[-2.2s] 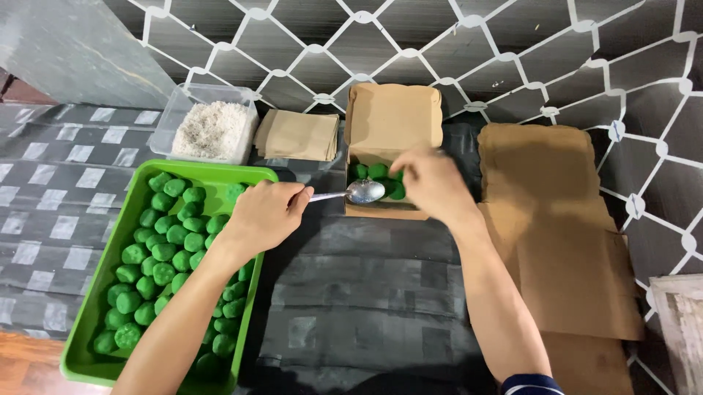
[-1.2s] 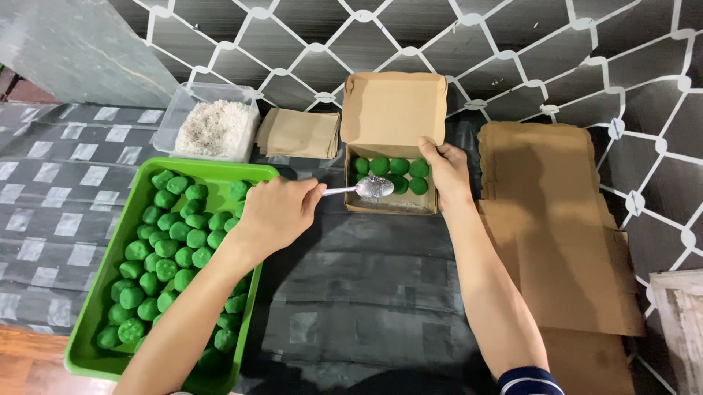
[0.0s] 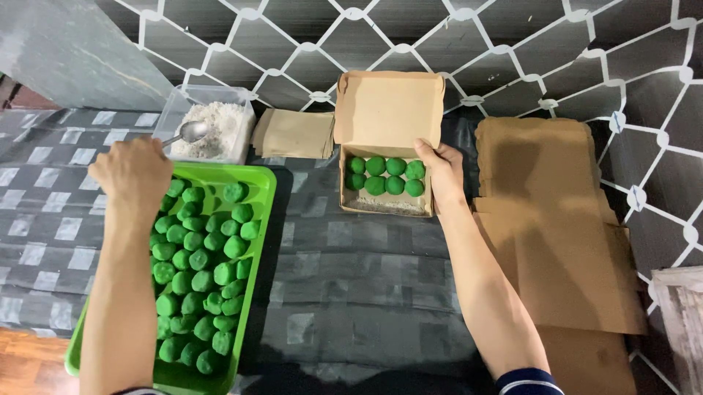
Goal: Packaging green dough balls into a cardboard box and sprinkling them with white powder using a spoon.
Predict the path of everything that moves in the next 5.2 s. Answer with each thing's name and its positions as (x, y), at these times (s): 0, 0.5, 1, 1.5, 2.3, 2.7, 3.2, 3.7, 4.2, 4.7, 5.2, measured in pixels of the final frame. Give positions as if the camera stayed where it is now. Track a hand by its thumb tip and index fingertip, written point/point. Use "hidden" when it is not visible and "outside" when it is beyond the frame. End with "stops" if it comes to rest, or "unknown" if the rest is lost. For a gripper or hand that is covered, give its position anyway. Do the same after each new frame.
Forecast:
metal spoon: (178, 137) (195, 142) (194, 145) (187, 139) (214, 147) (297, 168) (356, 190) (386, 200) (393, 197) (363, 200) (345, 197)
left hand: (156, 140)/(147, 175) (168, 147)/(170, 176) (171, 144)/(167, 168) (163, 151)/(161, 173) (185, 156)/(168, 185) (251, 182)/(252, 209) (323, 193)/(313, 208) (356, 201)/(344, 210) (359, 203)/(354, 213) (319, 208)/(324, 218) (306, 204)/(295, 217)

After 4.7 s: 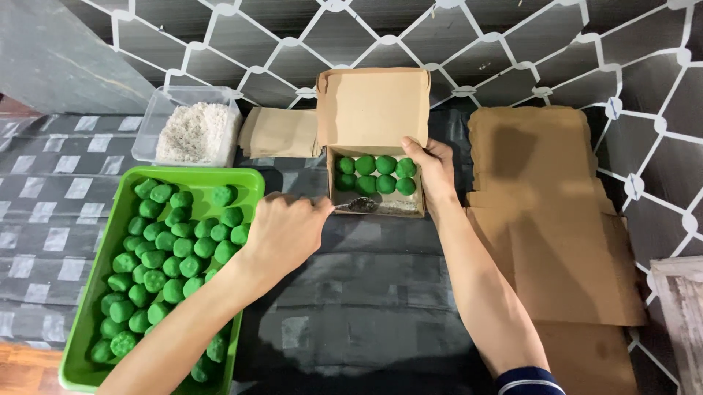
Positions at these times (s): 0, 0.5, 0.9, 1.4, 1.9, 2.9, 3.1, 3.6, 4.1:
metal spoon: (350, 204) (333, 201) (323, 196) (315, 192) (169, 144) (180, 153) stops
left hand: (307, 212)/(313, 222) (294, 209)/(283, 222) (283, 205)/(272, 219) (260, 199)/(260, 222) (138, 164)/(147, 181) (365, 225)/(363, 221) (370, 224)/(359, 226) (391, 228)/(396, 230) (339, 187)/(352, 192)

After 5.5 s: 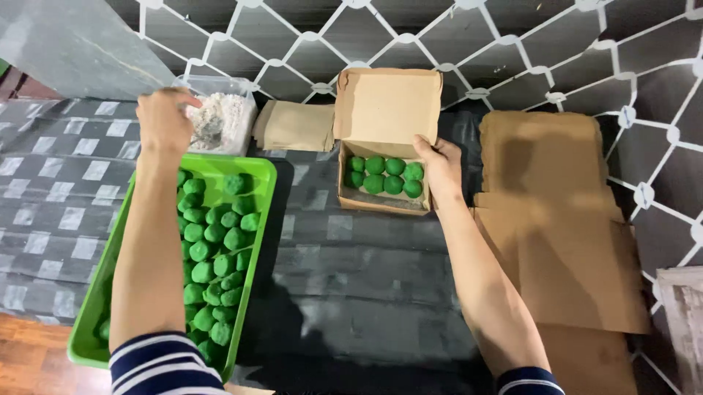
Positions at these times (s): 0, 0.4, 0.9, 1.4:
left hand: (184, 110)/(200, 106) (195, 100)/(201, 92) (356, 132)/(338, 118) (335, 137)/(336, 129)
right hand: (409, 134)/(412, 142) (414, 138)/(414, 134) (432, 138)/(430, 133) (435, 144)/(427, 140)

